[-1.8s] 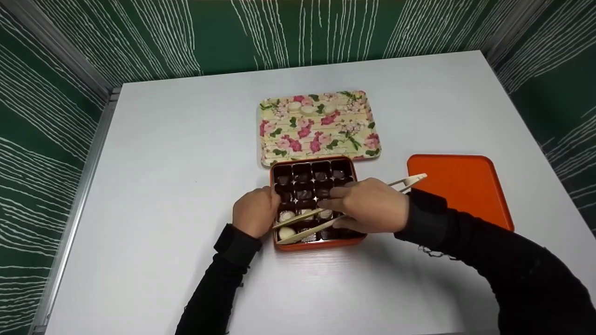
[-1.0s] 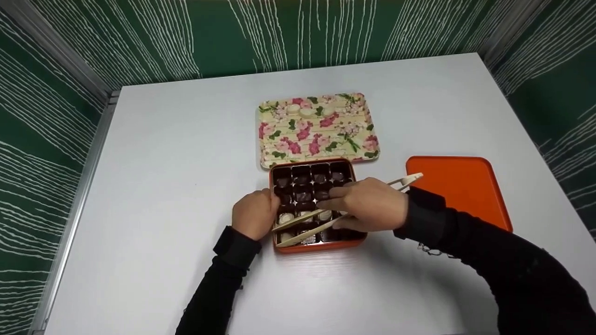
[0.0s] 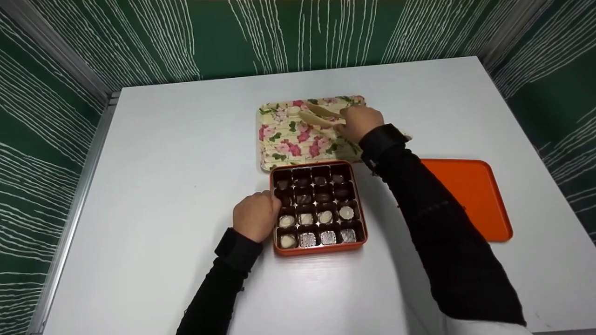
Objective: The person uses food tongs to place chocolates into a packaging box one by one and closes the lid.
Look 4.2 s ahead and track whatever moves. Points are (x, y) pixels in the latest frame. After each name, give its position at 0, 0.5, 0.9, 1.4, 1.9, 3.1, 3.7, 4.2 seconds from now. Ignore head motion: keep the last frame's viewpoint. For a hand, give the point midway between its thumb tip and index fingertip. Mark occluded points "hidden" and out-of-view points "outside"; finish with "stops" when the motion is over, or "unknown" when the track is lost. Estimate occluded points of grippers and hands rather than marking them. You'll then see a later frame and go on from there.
cream food tongs: (352, 126) (359, 130) (376, 154) (381, 217) (371, 208) (391, 127) (383, 121) (381, 121)
round white chocolate: (306, 114) (307, 122) (307, 152) (308, 235) stops
right hand: (351, 121) (353, 125) (367, 153) (371, 223) (362, 219) (382, 125) (378, 117) (376, 118)

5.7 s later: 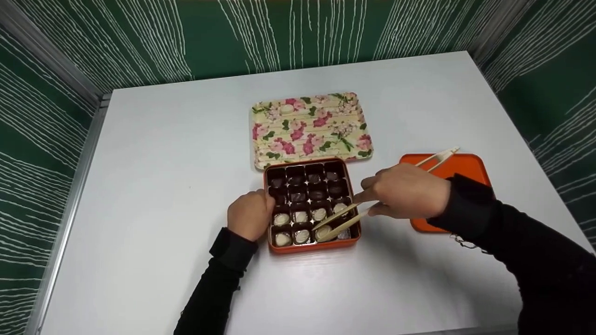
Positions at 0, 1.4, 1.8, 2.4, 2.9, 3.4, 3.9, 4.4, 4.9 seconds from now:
cream food tongs: (384, 193) (346, 115) (336, 114) (330, 112) (346, 118) (410, 179) (413, 189) (409, 187) (381, 130)
round white chocolate: (286, 108) (286, 108) (286, 108) (283, 108) (291, 123) (334, 203) (344, 229) stops
right hand: (375, 209) (342, 112) (334, 111) (327, 109) (341, 117) (396, 185) (400, 208) (394, 206) (377, 135)

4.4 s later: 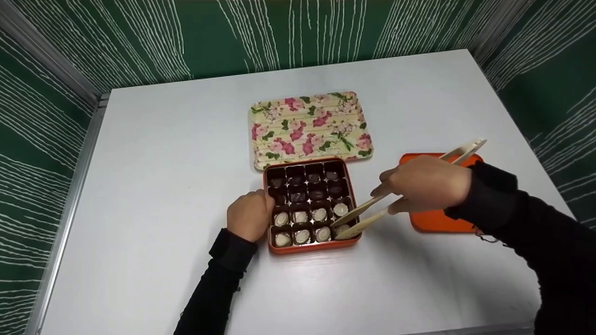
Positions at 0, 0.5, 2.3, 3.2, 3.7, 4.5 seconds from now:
cream food tongs: (409, 188) (381, 130) (373, 134) stops
orange square lid: (448, 192) (448, 192) (460, 184) (302, 180) (307, 171) (312, 201)
left hand: (278, 199) (279, 199) (279, 199) (271, 184) (264, 173) (284, 189)
right hand: (394, 206) (377, 135) (511, 173) (357, 162) (370, 158) (357, 175)

